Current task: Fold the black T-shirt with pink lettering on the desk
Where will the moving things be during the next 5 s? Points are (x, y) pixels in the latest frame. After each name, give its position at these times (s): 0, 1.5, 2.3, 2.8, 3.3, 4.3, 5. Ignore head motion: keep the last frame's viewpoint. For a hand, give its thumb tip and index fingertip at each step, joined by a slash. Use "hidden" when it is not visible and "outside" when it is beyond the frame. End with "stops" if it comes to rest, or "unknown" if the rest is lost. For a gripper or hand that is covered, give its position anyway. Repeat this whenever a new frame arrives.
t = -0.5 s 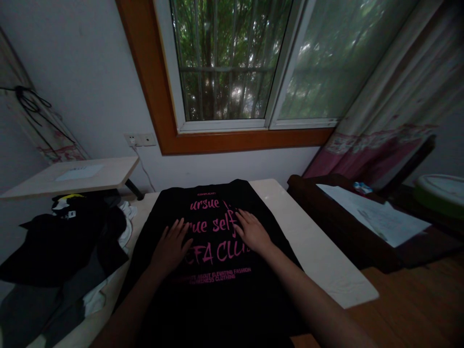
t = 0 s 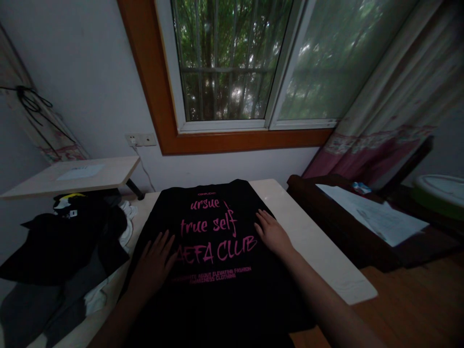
black T-shirt with pink lettering: (212, 261) (210, 259) (210, 254) (211, 250) (211, 255) (210, 262) (211, 260)
left hand: (174, 256)/(176, 238) (157, 215)/(158, 207) (159, 207)/(160, 200) (161, 206)/(161, 198) (153, 239)/(157, 226) (196, 229)/(195, 215) (175, 239)/(173, 225)
right hand: (256, 223)/(255, 214) (255, 203)/(255, 199) (252, 197)/(253, 192) (250, 194)/(251, 188) (258, 213)/(257, 205) (216, 222)/(219, 210) (251, 220)/(256, 210)

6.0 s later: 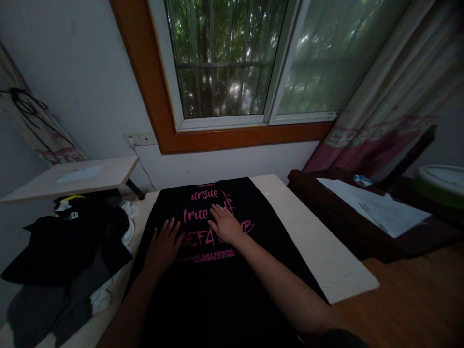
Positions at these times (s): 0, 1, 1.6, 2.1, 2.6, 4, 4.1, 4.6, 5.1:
left hand: (182, 237)/(181, 224) (176, 237)/(175, 224) (177, 238)/(176, 225) (177, 237)/(176, 224) (177, 237)/(175, 224) (174, 237)/(174, 225) (173, 237)/(172, 225) (171, 236)/(170, 225) (152, 234)/(147, 224)
right hand: (210, 222)/(211, 210) (261, 214)/(262, 205) (261, 214)/(260, 206) (249, 217)/(244, 207) (249, 216)/(245, 208) (262, 207)/(262, 209) (263, 208)/(261, 208) (267, 211)/(265, 207) (271, 212)/(271, 205)

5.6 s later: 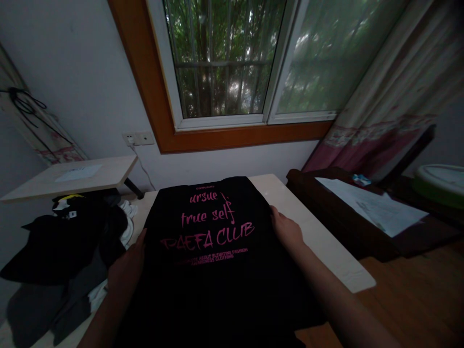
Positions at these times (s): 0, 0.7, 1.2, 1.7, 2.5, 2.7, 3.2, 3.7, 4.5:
left hand: (144, 248)/(145, 232) (143, 248)/(148, 236) (155, 213)/(152, 206) (152, 224)/(155, 214) (154, 220)/(153, 210) (154, 215)/(154, 208) (156, 205)/(154, 201) (158, 207)/(154, 199) unknown
right hand: (272, 218)/(271, 208) (275, 215)/(273, 205) (258, 201)/(261, 194) (263, 206)/(261, 197) (260, 208)/(255, 197) (259, 205)/(254, 196) (257, 196)/(255, 190) (255, 197)/(253, 189) (254, 194)/(250, 191)

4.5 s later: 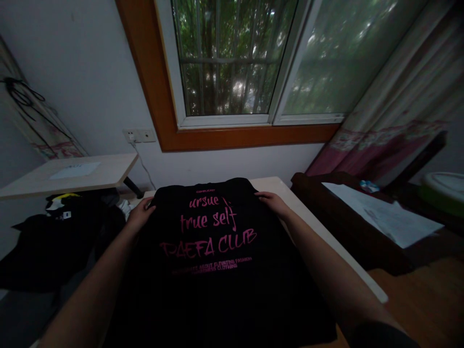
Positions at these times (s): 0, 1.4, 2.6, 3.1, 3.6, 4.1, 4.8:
black T-shirt with pink lettering: (213, 259) (215, 263) (201, 276) (199, 281) (191, 280) (185, 270) (184, 266)
right hand: (259, 199)/(255, 194) (286, 241)/(277, 229) (247, 221)/(241, 215) (263, 209)/(258, 206) (261, 212)/(257, 205) (255, 214)/(250, 209) (229, 208)/(234, 197)

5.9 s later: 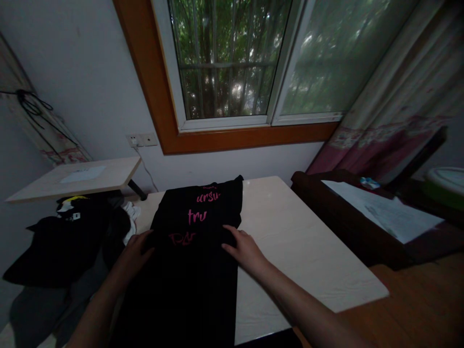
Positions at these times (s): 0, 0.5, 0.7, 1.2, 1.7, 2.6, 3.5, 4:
black T-shirt with pink lettering: (188, 263) (200, 263) (205, 263) (206, 261) (208, 259) (206, 257) (200, 256) (188, 261)
left hand: (152, 247)/(152, 232) (159, 265)/(166, 248) (161, 272)/(171, 252) (193, 264)/(193, 260) (189, 285)/(201, 263) (206, 301)/(213, 289) (158, 317)/(163, 309) unknown
right hand: (226, 244)/(226, 226) (244, 253)/(237, 239) (250, 257)/(241, 244) (250, 215)/(245, 210) (233, 202)/(227, 197) (244, 191)/(244, 188) unknown

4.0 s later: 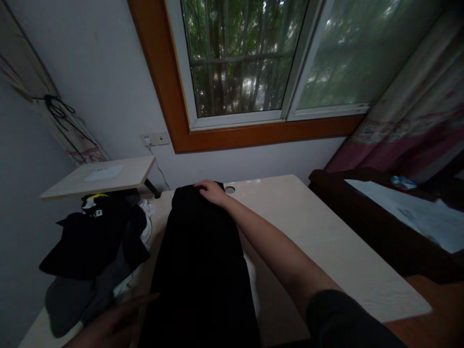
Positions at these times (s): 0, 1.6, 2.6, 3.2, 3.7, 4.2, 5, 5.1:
black T-shirt with pink lettering: (203, 261) (225, 259) (272, 247) (272, 246) (266, 244) (234, 241) (244, 240) (247, 238)
right hand: (202, 191)/(194, 187) (254, 236)/(253, 235) (290, 208)/(284, 205) (290, 211)/(287, 203) (289, 218)/(290, 213) (259, 206)/(260, 204) (312, 213)/(313, 208) (313, 203)/(315, 199)

